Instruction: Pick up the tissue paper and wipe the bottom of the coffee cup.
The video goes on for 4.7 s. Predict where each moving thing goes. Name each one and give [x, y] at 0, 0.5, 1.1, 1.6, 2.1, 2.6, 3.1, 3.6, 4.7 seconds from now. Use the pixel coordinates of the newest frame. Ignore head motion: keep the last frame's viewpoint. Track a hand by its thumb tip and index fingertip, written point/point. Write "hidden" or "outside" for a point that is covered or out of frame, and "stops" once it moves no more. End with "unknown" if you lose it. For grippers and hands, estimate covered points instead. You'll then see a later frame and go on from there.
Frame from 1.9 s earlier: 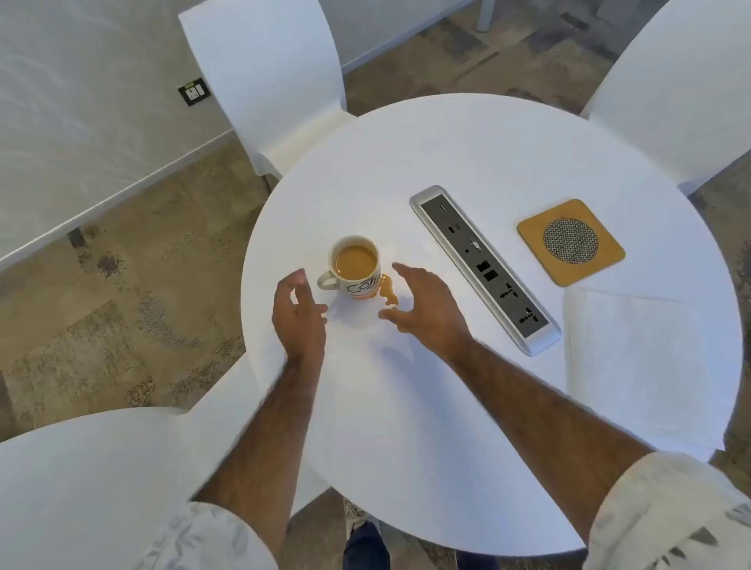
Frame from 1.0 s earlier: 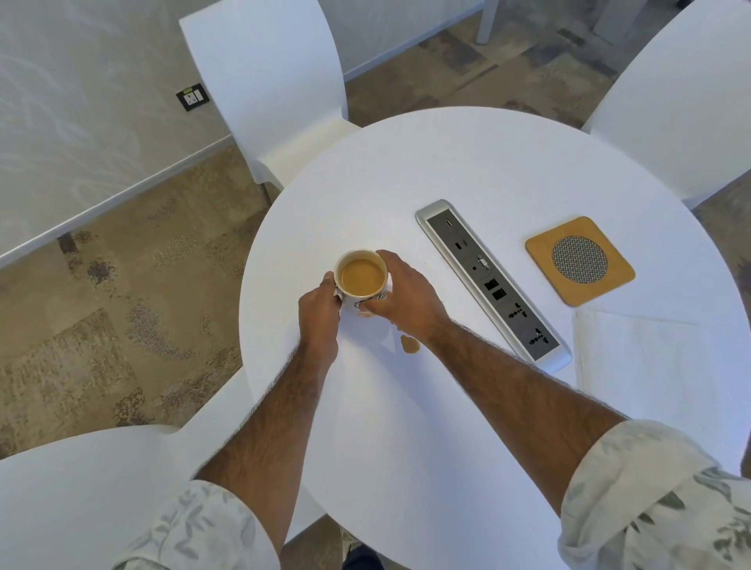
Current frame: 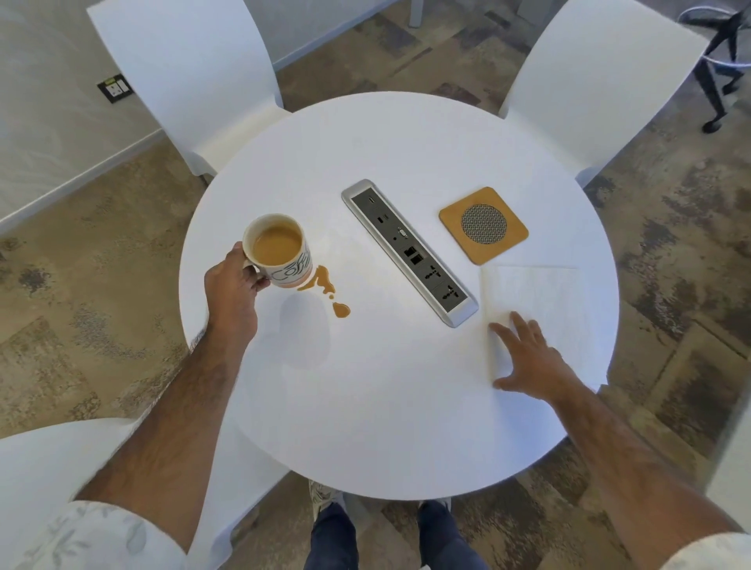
white and orange coffee mug: [280, 251] [283, 250] [281, 249] [301, 243] [303, 242] [311, 237] [302, 226] [304, 226] [311, 219]
white tissue paper: [537, 320] [531, 318] [531, 298] [391, 226] [356, 261] [316, 296] [312, 285] [308, 288] [346, 264]
left hand: [250, 243]/[261, 251] [249, 243]/[262, 250] [245, 236]/[260, 246] [263, 226]/[277, 242] [261, 214]/[278, 235] [270, 210]/[285, 231] [260, 199]/[278, 223] [260, 205]/[278, 224] [270, 197]/[290, 221]
right hand: [495, 383]/[496, 327] [490, 369]/[499, 358] [551, 310]/[561, 314] [430, 210]/[411, 204] [359, 190]/[334, 200] [334, 172]/[304, 203] [328, 202]/[299, 217] [338, 221]/[311, 228] [360, 185]/[320, 176]

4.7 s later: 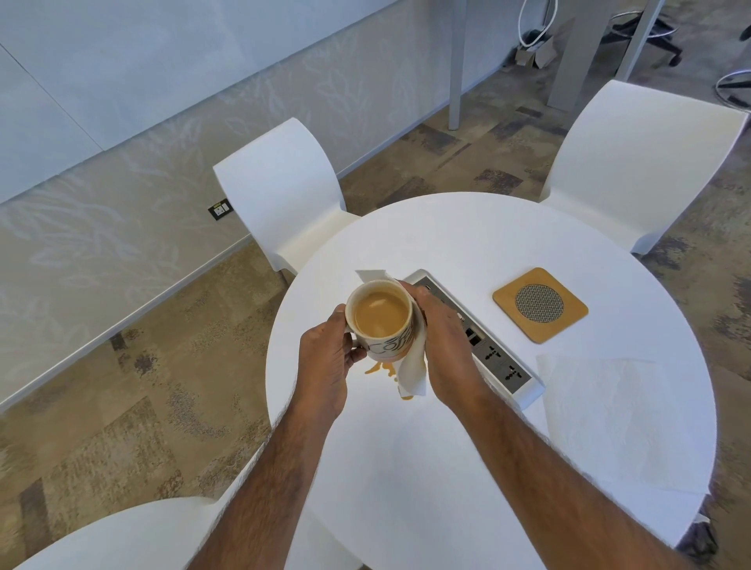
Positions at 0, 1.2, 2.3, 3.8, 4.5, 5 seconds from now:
white and orange coffee mug: [381, 320] [374, 310] [370, 313] [381, 332] [365, 315] [363, 308]
white tissue paper: [412, 356] [386, 358] [381, 371] [417, 349] [380, 351] [380, 348]
left hand: [349, 304]/[365, 323] [340, 298]/[356, 309] [334, 303]/[348, 319] [353, 313]/[366, 322] [329, 312]/[347, 320] [326, 308]/[349, 312]
right hand: [420, 292]/[388, 287] [399, 308]/[372, 306] [402, 343]/[378, 337] [379, 261]/[364, 304] [410, 317]/[379, 313] [396, 317]/[401, 297]

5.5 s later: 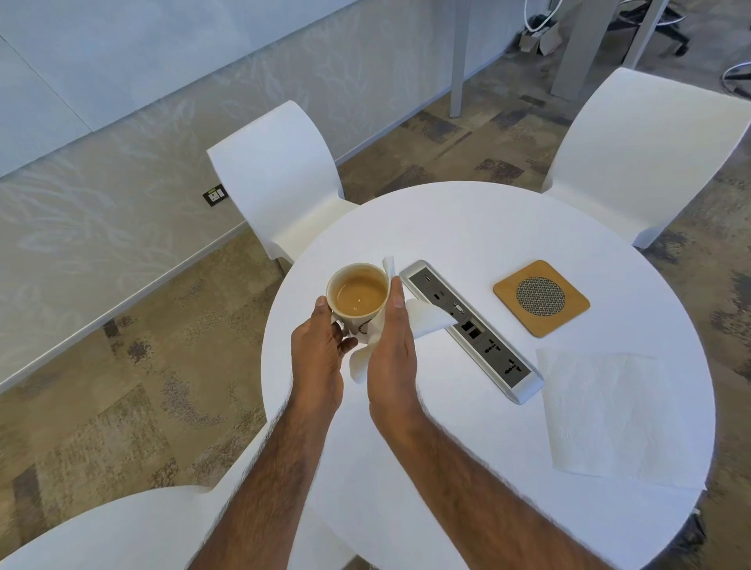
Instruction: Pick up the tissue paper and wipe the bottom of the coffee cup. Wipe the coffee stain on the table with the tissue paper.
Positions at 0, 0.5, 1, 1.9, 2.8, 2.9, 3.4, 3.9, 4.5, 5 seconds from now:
white and orange coffee mug: [359, 300] [347, 290] [346, 291] [344, 306] stops
white tissue paper: [375, 329] [382, 320] [411, 288] [423, 278] [380, 302] [374, 317] [366, 330] [393, 349] [396, 355] [393, 358]
left hand: [321, 298]/[346, 300] [310, 281]/[334, 284] [322, 285]/[337, 288] [324, 300]/[332, 304] [375, 336]/[367, 311] [357, 330]/[362, 320] [344, 367]/[345, 344] [369, 357]/[378, 332] [378, 378]/[377, 347] [390, 388]/[382, 359]
right hand: [392, 294]/[384, 276] [382, 241]/[346, 273] [397, 256]/[399, 263] [425, 304]/[421, 289] [398, 319]/[388, 316] [397, 321]/[389, 315] [424, 332]/[397, 320] [428, 350]/[411, 343] [441, 364]/[432, 366] [391, 371]/[402, 358]

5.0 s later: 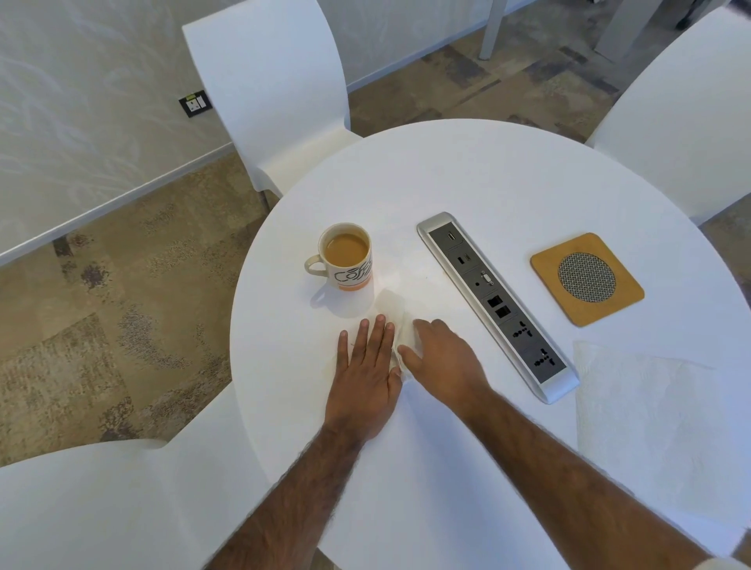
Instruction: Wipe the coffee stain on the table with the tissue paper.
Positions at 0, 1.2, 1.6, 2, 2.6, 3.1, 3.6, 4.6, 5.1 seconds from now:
white tissue paper: [401, 329] [408, 319] [387, 319] [401, 316] [423, 329] [394, 318] [412, 413] [573, 435] [573, 435]
white tissue paper: [654, 423] [654, 423] [654, 423] [654, 423] [654, 423] [654, 423] [654, 423] [654, 423] [679, 428]
left hand: [392, 366]/[386, 328] [348, 349]/[337, 318] [347, 352]/[338, 321] stops
right hand: [398, 346]/[411, 331] [435, 319]/[422, 315] [412, 317]/[403, 312] [392, 366]/[395, 356] [426, 331]/[422, 324] [412, 307]/[394, 298] [431, 403]/[411, 401] [643, 421]/[642, 384] [660, 427]/[676, 393]

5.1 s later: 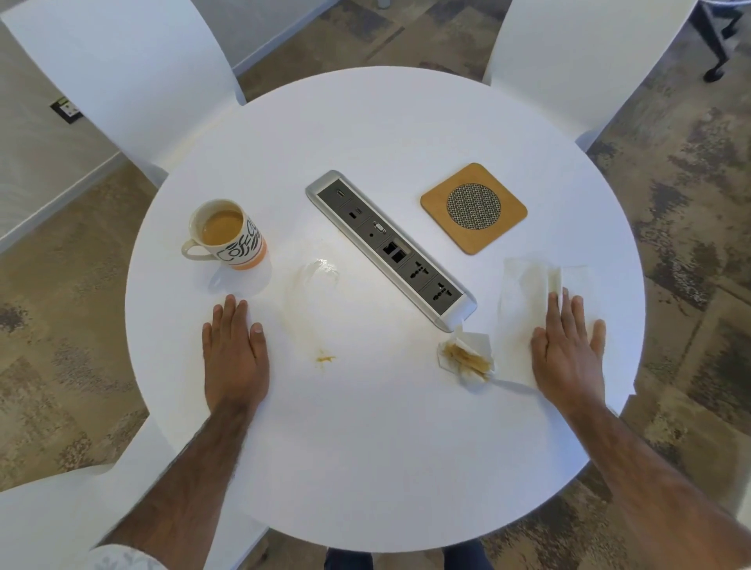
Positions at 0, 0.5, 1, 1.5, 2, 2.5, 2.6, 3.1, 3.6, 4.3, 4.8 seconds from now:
white tissue paper: [547, 323] [486, 301] [294, 323] [276, 315] [292, 321] [308, 328] [308, 327] [304, 317] [284, 307] [306, 378] [321, 312]
left hand: [250, 327]/[238, 305] [266, 324]/[261, 299] [297, 322]/[262, 288] [248, 329]/[238, 306] [248, 337]/[244, 321] [273, 351]/[260, 332] [278, 347]/[263, 326] [289, 314]/[277, 280] [277, 315]/[258, 291] [300, 391]/[282, 360] [312, 311]/[301, 279]
right hand: [546, 328]/[559, 295] [502, 303]/[502, 241] [310, 321]/[331, 280] [304, 317]/[300, 283] [348, 348]/[336, 315] [367, 368]/[350, 336] [358, 344]/[349, 311] [303, 310]/[309, 274] [289, 309]/[289, 274] [312, 379]/[309, 340] [321, 303]/[326, 268]

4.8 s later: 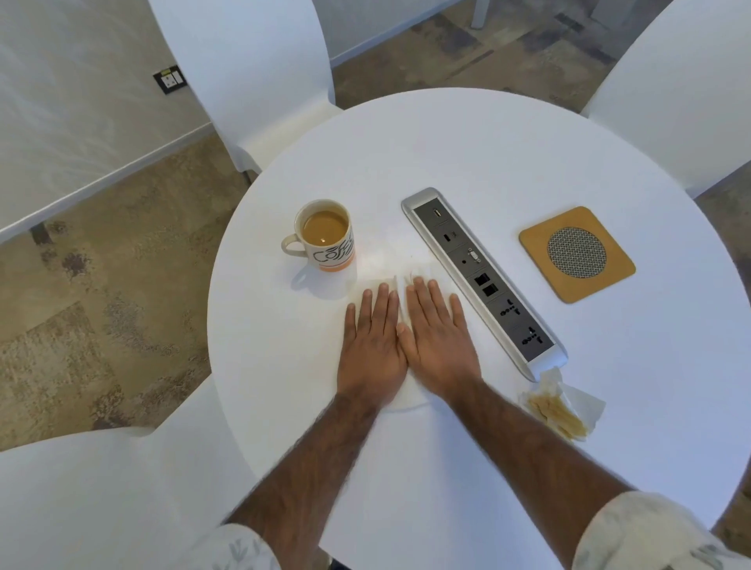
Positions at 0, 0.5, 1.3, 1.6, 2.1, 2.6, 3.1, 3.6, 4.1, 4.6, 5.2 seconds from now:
white tissue paper: [401, 331] [349, 354] [413, 362] [372, 366] [405, 440] [590, 396] [560, 427] [506, 414] [405, 374] [505, 487] [376, 354]
left hand: [395, 330]/[387, 294] [353, 364]/[342, 324] [410, 366]/[406, 323] [371, 372]/[363, 331] [396, 454]/[400, 408] [570, 418]/[580, 372] [546, 409]/[560, 402] [470, 409]/[472, 384] [366, 383]/[350, 347] [370, 385]/[351, 346] [335, 388]/[323, 348]
right hand: [405, 323]/[413, 287] [347, 358]/[348, 316] [411, 360]/[420, 322] [371, 366]/[377, 327] [408, 450]/[415, 402] [584, 433]/[625, 378] [543, 442]/[570, 388] [474, 426]/[493, 384] [380, 389]/[389, 346] [471, 495]/[501, 443] [357, 365]/[369, 323]

